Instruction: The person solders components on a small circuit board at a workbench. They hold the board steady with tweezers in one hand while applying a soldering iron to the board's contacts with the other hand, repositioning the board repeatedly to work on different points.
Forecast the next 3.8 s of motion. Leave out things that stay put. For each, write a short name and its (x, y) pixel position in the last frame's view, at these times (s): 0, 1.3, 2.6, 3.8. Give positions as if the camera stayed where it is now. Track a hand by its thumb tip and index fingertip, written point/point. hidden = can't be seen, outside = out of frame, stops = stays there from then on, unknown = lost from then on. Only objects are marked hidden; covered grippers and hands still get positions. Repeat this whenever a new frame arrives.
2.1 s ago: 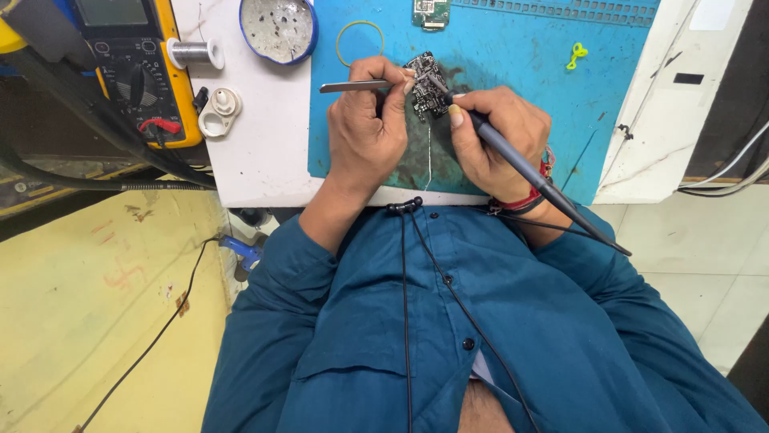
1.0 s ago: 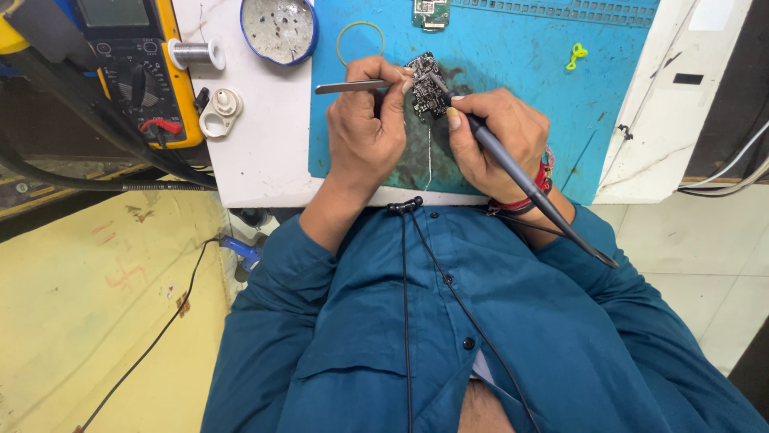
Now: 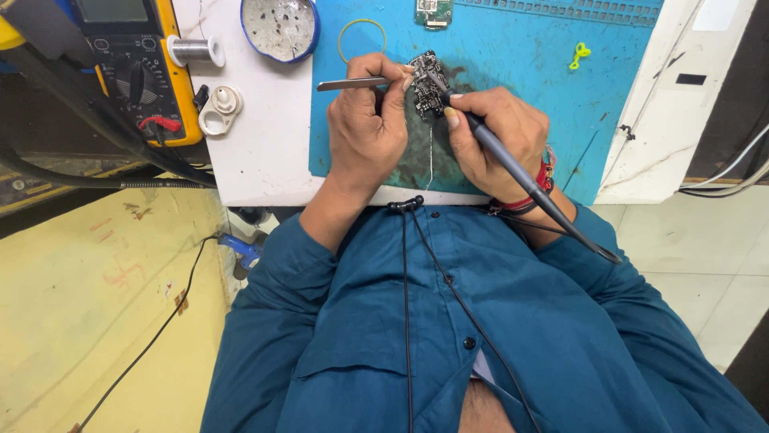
metal tweezers: (361, 83) (356, 62) stops
grey-blue soldering iron: (503, 155) (515, 149) stops

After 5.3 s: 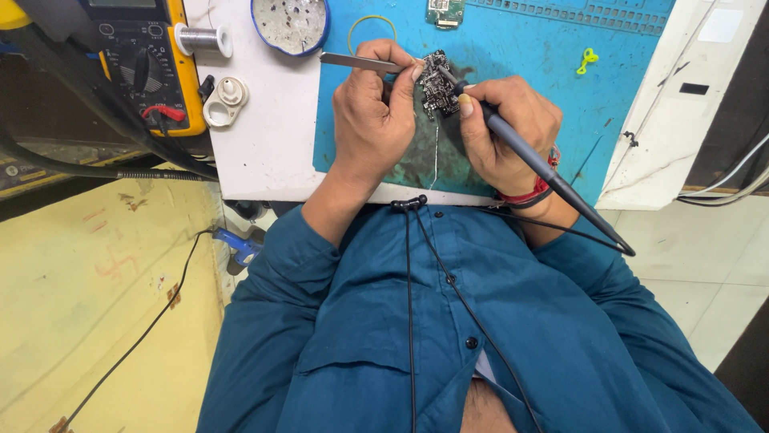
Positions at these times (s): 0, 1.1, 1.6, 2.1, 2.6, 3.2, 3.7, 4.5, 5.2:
grey-blue soldering iron: (521, 148) (521, 147) (520, 148) (490, 144) (472, 110) (507, 129) (528, 151) (524, 153) (521, 155)
right hand: (463, 94)/(472, 94) (463, 95)/(473, 94) (461, 92)/(472, 92) (446, 97)/(460, 74) (467, 91)/(465, 59) (474, 83)/(491, 50) (472, 105)/(477, 106) (466, 106)/(473, 107) (464, 106)/(468, 105)

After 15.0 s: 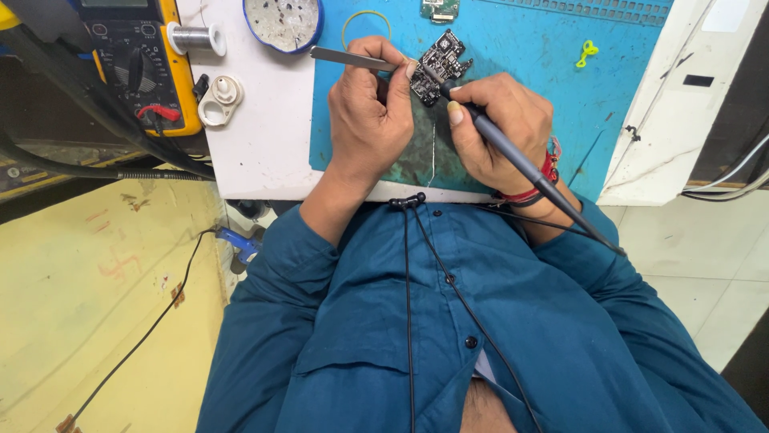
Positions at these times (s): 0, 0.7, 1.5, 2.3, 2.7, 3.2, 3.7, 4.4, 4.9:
small black circuit board: (439, 67) (433, 71) (437, 81) (437, 81) (437, 81) (437, 81) (432, 81) (428, 86) (429, 86)
grey-blue soldering iron: (509, 150) (464, 106) (531, 130) (526, 135) (529, 131) (528, 131) (484, 128) (520, 148) (521, 149)
right hand: (453, 102)/(460, 94) (441, 99)/(452, 53) (461, 93)/(470, 85) (456, 97)/(463, 86) (461, 94)/(470, 86) (457, 97)/(466, 86) (452, 101)/(459, 74) (463, 105)/(469, 102) (463, 104)/(470, 101)

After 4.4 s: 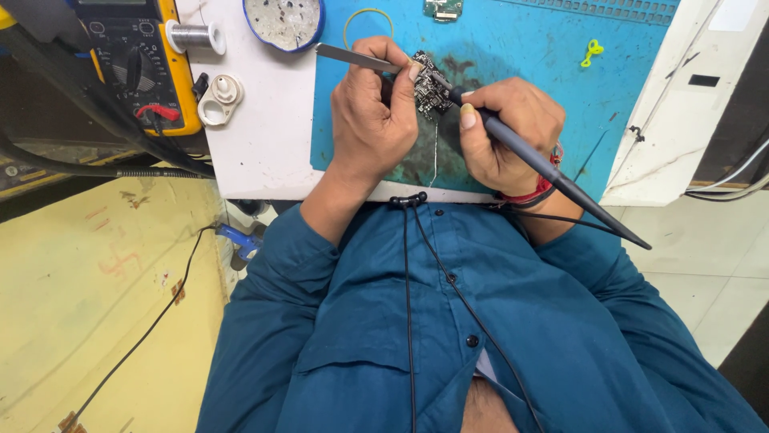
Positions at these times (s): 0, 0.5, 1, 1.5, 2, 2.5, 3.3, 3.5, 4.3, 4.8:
right hand: (465, 104)/(472, 101) (465, 103)/(472, 100) (465, 101)/(472, 98) (465, 101)/(471, 98) (465, 101)/(472, 98) (465, 100)/(471, 97) (465, 102)/(471, 97) (467, 98)/(474, 95) (467, 99)/(473, 96) (478, 93)/(483, 87)

